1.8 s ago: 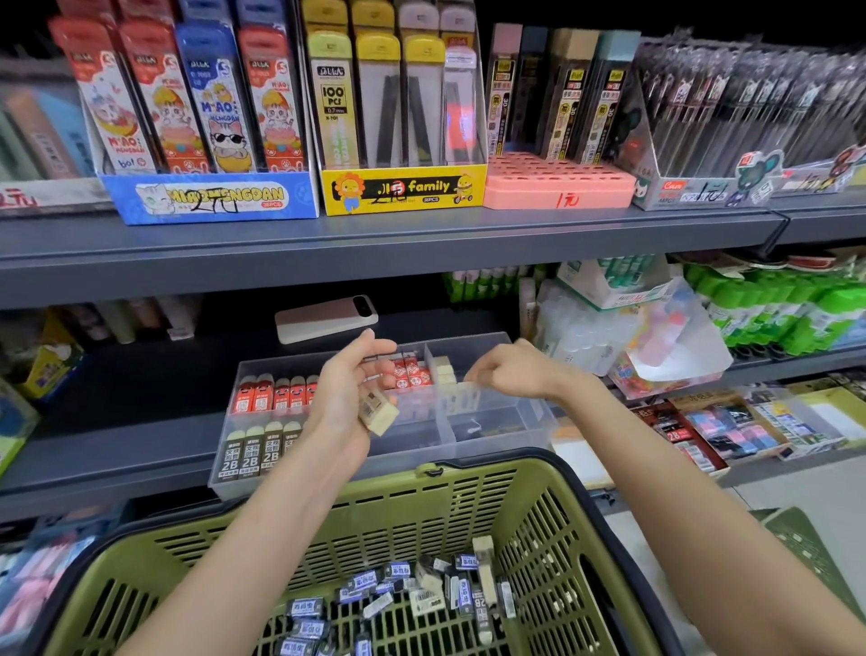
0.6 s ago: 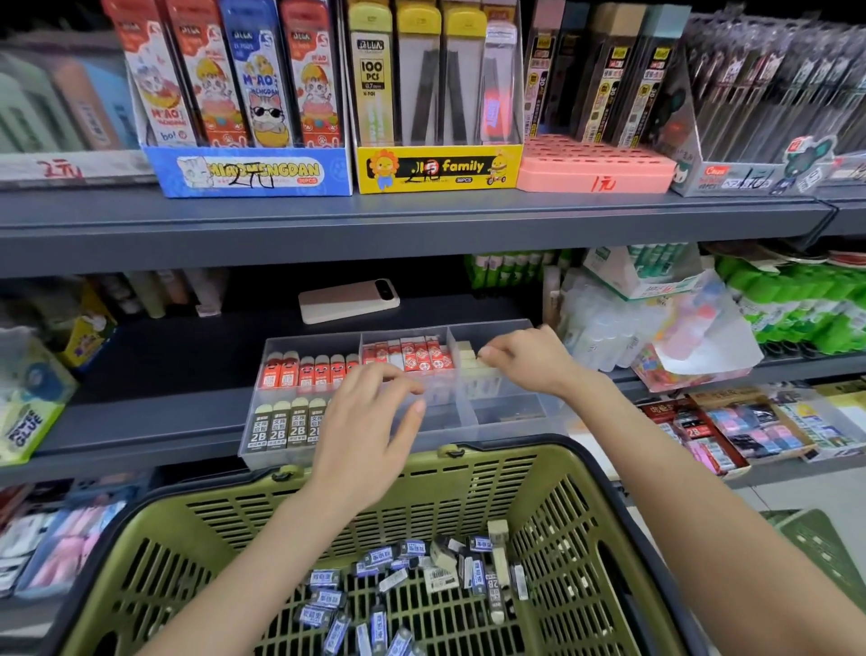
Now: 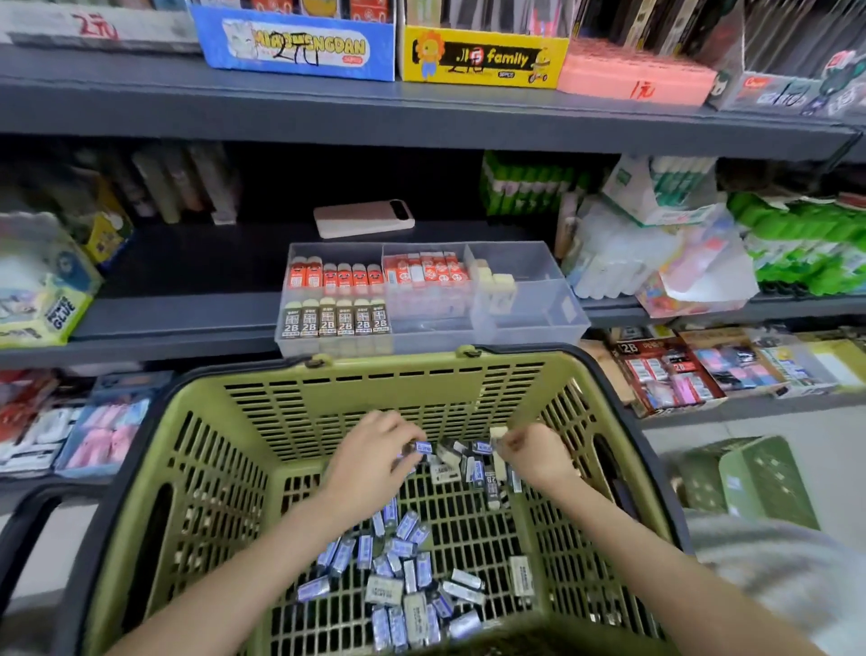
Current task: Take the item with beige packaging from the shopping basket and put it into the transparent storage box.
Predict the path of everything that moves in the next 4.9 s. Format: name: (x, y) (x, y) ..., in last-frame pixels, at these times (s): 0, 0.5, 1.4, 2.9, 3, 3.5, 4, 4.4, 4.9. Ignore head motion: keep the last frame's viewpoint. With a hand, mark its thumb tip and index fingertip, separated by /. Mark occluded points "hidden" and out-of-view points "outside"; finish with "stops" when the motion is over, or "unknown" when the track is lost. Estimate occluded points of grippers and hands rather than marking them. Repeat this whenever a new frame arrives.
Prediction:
bunch of beige erasers: (444, 467) (444, 467) (445, 491) (416, 481) (399, 491) (365, 480) (360, 509) (374, 518) (378, 518)
beige eraser: (498, 436) (498, 436) (498, 436) (498, 436) (498, 436) (500, 459) (391, 505) (406, 505) (411, 501)
beige eraser: (521, 575) (521, 575) (521, 575) (521, 575) (521, 575) (521, 575) (521, 575) (521, 575) (515, 600)
left hand: (420, 449)/(422, 430) (441, 490)/(453, 443) (442, 505)/(449, 469) (423, 441)/(448, 468) (421, 456)/(433, 470) (386, 453)/(395, 463) (384, 464)/(406, 472) (397, 506)/(408, 479) (399, 497)/(412, 475)
right hand: (499, 444)/(499, 448) (493, 470)/(495, 461) (494, 493)/(497, 492) (439, 470)/(428, 466) (420, 482)/(413, 462) (493, 475)/(504, 471) (407, 511)/(399, 501) (523, 585)/(513, 562) (514, 602)/(496, 577)

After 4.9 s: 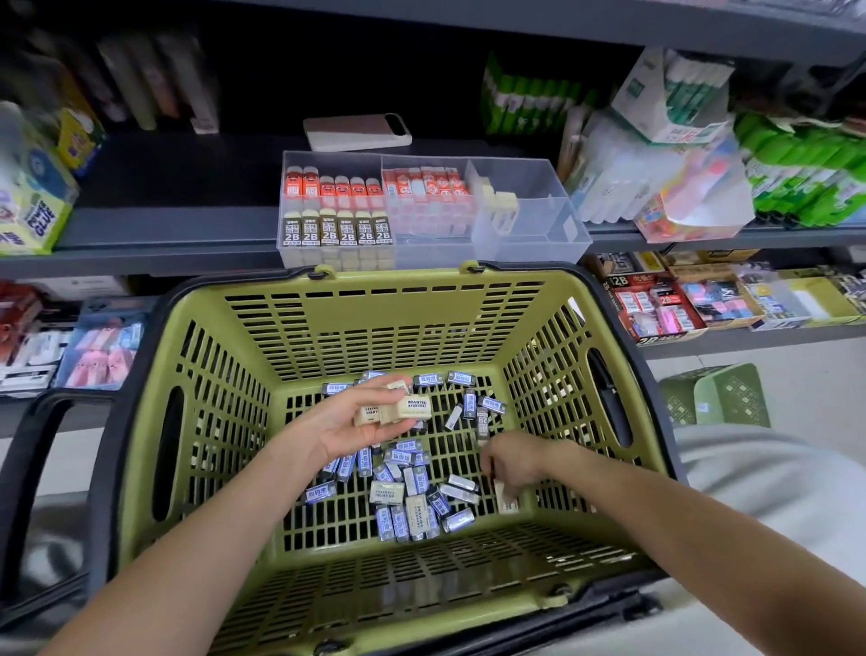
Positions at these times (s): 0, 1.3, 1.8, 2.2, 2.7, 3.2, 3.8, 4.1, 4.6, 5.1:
bunch of beige erasers: (390, 408) (433, 174) (431, 180) (429, 178) (445, 173) (449, 182) (453, 182) (456, 181) (464, 188) (454, 183)
beige eraser: (414, 406) (463, 152) (551, 140) (501, 182) (503, 175) hidden hidden hidden hidden hidden
beige eraser: (505, 495) (520, 180) (520, 180) (520, 180) (520, 180) (520, 180) (520, 180) (520, 180) hidden hidden
beige eraser: hidden hidden hidden hidden (460, 162) (464, 171) (469, 171) (470, 169) (541, 136) (531, 193)
left hand: (402, 402)/(414, 383) (443, 152)/(456, 137) (456, 155)/(459, 146) (450, 151)/(441, 159) (461, 151)/(461, 159) (463, 167)/(469, 166) (470, 166)/(473, 163) (473, 162)/(475, 165) (488, 162)/(503, 165) (476, 168)/(469, 175)
right hand: (504, 497)/(488, 477) (507, 129)/(497, 160) (549, 137)/(553, 132) (506, 175)/(499, 172) (520, 143)/(511, 144) (492, 169)/(495, 175) (506, 165)/(489, 173) (506, 134)/(492, 136) (550, 134)/(553, 128) (530, 173)/(529, 171)

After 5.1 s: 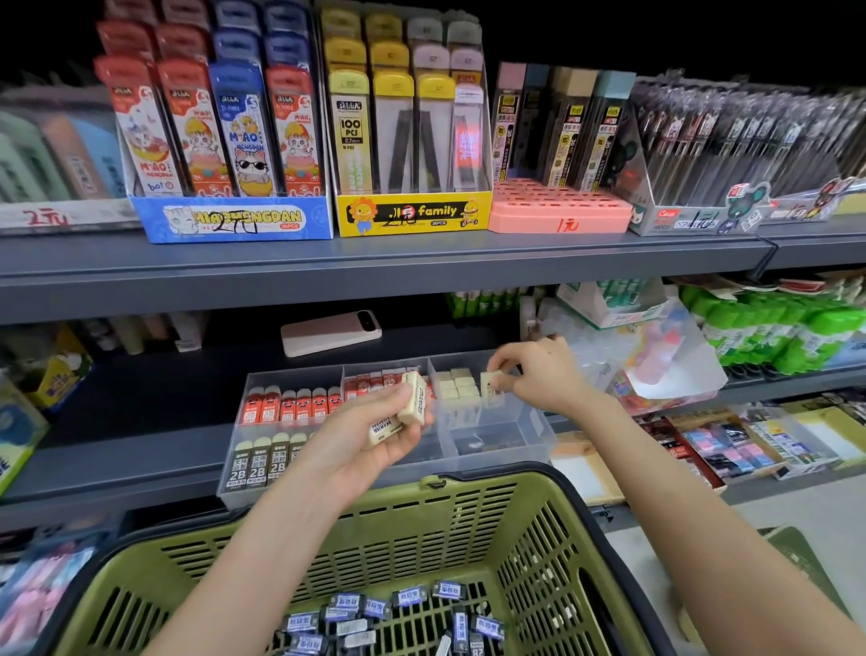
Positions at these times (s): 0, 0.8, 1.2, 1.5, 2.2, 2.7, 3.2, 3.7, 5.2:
bunch of beige erasers: (399, 410) (416, 422) (398, 417) (406, 405) (502, 345) (485, 381) hidden hidden hidden
beige eraser: (414, 398) (467, 363) (489, 384) (489, 395) (491, 396) hidden hidden hidden hidden
left hand: (416, 400)/(418, 394) (441, 382)/(453, 395) (396, 405)/(417, 387) (416, 383)/(415, 387) (449, 402)/(445, 393) (456, 457)/(441, 426) (340, 501)/(330, 483) outside outside/(350, 632)
right hand: (487, 369)/(486, 366) (474, 363)/(469, 357) (485, 371)/(479, 366) (491, 369)/(484, 381) (510, 334)/(508, 338) (484, 365)/(473, 367) (467, 478)/(462, 470) outside outside

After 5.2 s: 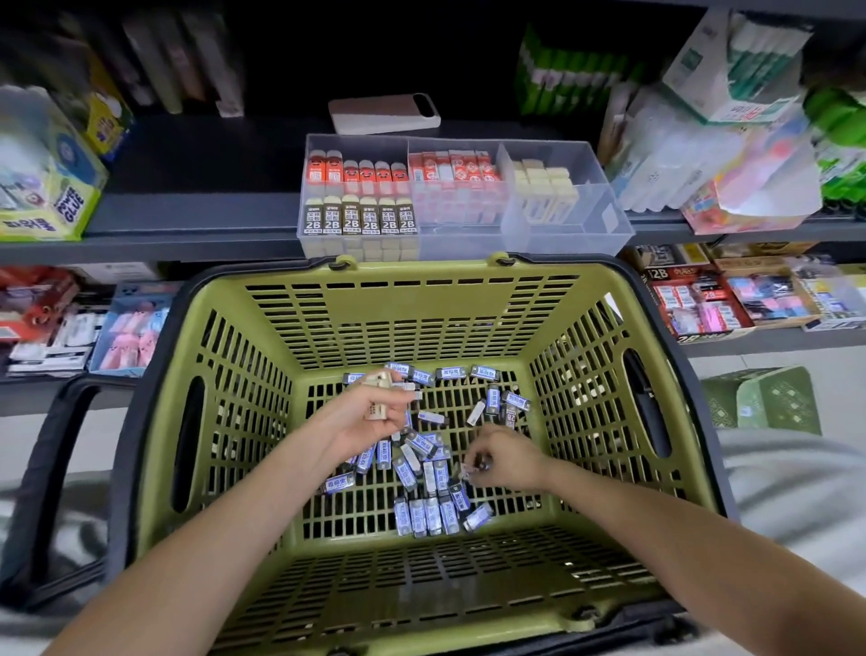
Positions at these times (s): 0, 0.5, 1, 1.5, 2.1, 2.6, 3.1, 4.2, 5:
beige eraser: (377, 388) (391, 401) (386, 366) (265, 236) (189, 196) (197, 189) (182, 178) (255, 161) (475, 166)
beige eraser: (377, 408) (403, 429) (409, 393) (322, 275) (254, 234) (268, 232) (238, 218) (301, 166) (569, 151)
black-sleeved 2B eraser: (510, 417) (509, 418) (508, 419) (424, 216) (314, 206) stops
black-sleeved 2B eraser: (476, 464) (422, 403) (420, 359) (325, 225) (254, 180) (292, 189) (352, 181) hidden hidden
left hand: (415, 402)/(408, 380) (431, 405)/(425, 405) (430, 372)/(424, 365) (333, 241)/(334, 233) (259, 188)/(256, 185) (273, 195)/(268, 185) (248, 162)/(251, 163) (333, 176)/(301, 161) (473, 142)/(489, 164)
right hand: (467, 481)/(466, 470) (484, 414)/(480, 409) (501, 420)/(511, 423) (427, 204)/(432, 196) (314, 193)/(317, 197) (299, 183)/(297, 170) (361, 188)/(363, 205) (305, 149)/(306, 174) (577, 144)/(575, 132)

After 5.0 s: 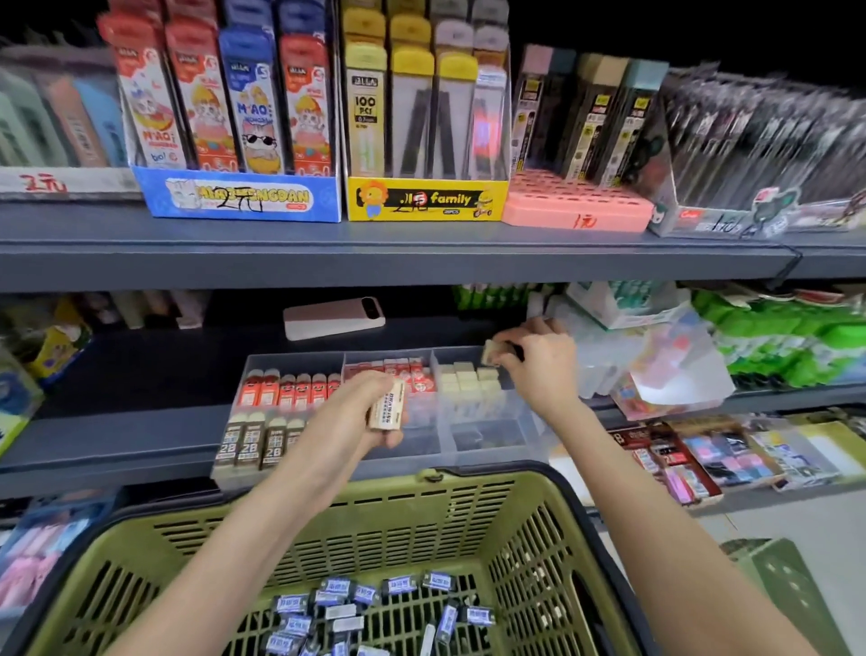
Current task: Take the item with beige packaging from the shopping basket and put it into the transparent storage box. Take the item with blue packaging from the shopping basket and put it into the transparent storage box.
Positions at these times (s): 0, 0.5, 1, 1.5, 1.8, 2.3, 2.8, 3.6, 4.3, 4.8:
beige eraser: (388, 404) (410, 398) (417, 393) (476, 388) (527, 351) (511, 393) stops
bunch of blue erasers: hidden hidden hidden hidden hidden hidden hidden (303, 650) outside outside
left hand: (388, 379)/(406, 395) (420, 379)/(433, 372) (422, 387)/(419, 372) (475, 389)/(475, 380) (464, 397)/(467, 389) (437, 426)/(441, 414) (331, 512)/(336, 507) outside/(308, 619) outside (340, 610)/(357, 635)
right hand: (499, 351)/(497, 339) (499, 337)/(494, 329) (487, 356)/(476, 359) (478, 392)/(464, 363) (521, 349)/(530, 326) (506, 372)/(496, 378) (417, 551)/(417, 533) outside outside (330, 625)/(321, 620)

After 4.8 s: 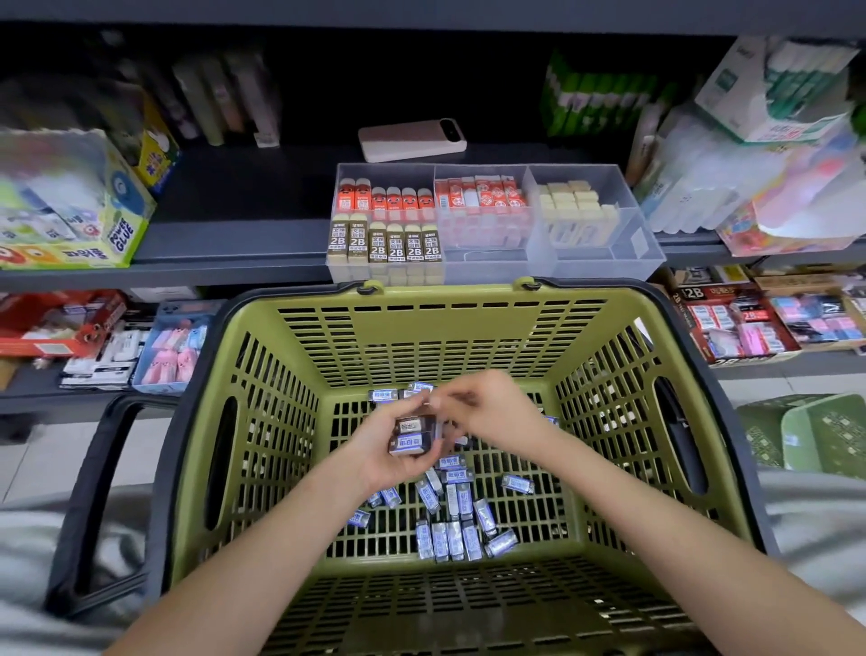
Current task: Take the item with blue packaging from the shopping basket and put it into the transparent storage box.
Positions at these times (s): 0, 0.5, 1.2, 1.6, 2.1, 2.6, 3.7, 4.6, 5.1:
bunch of blue erasers: (411, 436) (382, 423) (381, 432) (422, 402) (411, 374) (421, 317) (347, 230) (385, 243) (387, 235)
blue eraser: hidden hidden hidden hidden (428, 345) (462, 273) (468, 254) hidden hidden
blue eraser: hidden hidden hidden hidden (411, 360) (429, 305) (345, 216) (386, 231) (440, 174)
left hand: (436, 395)/(450, 415) (402, 391)/(412, 406) (402, 401)/(407, 418) (410, 366)/(434, 393) (431, 331)/(457, 354) (453, 269)/(478, 292) (367, 178)/(402, 192) (396, 170)/(442, 195) (388, 160)/(436, 192)
right hand: (430, 402)/(421, 400) (454, 477)/(444, 428) (442, 465)/(437, 427) (416, 405)/(429, 374) (435, 355)/(423, 345) (464, 287)/(444, 271) (480, 254)/(476, 248) (415, 204)/(411, 218) (450, 178)/(451, 169)

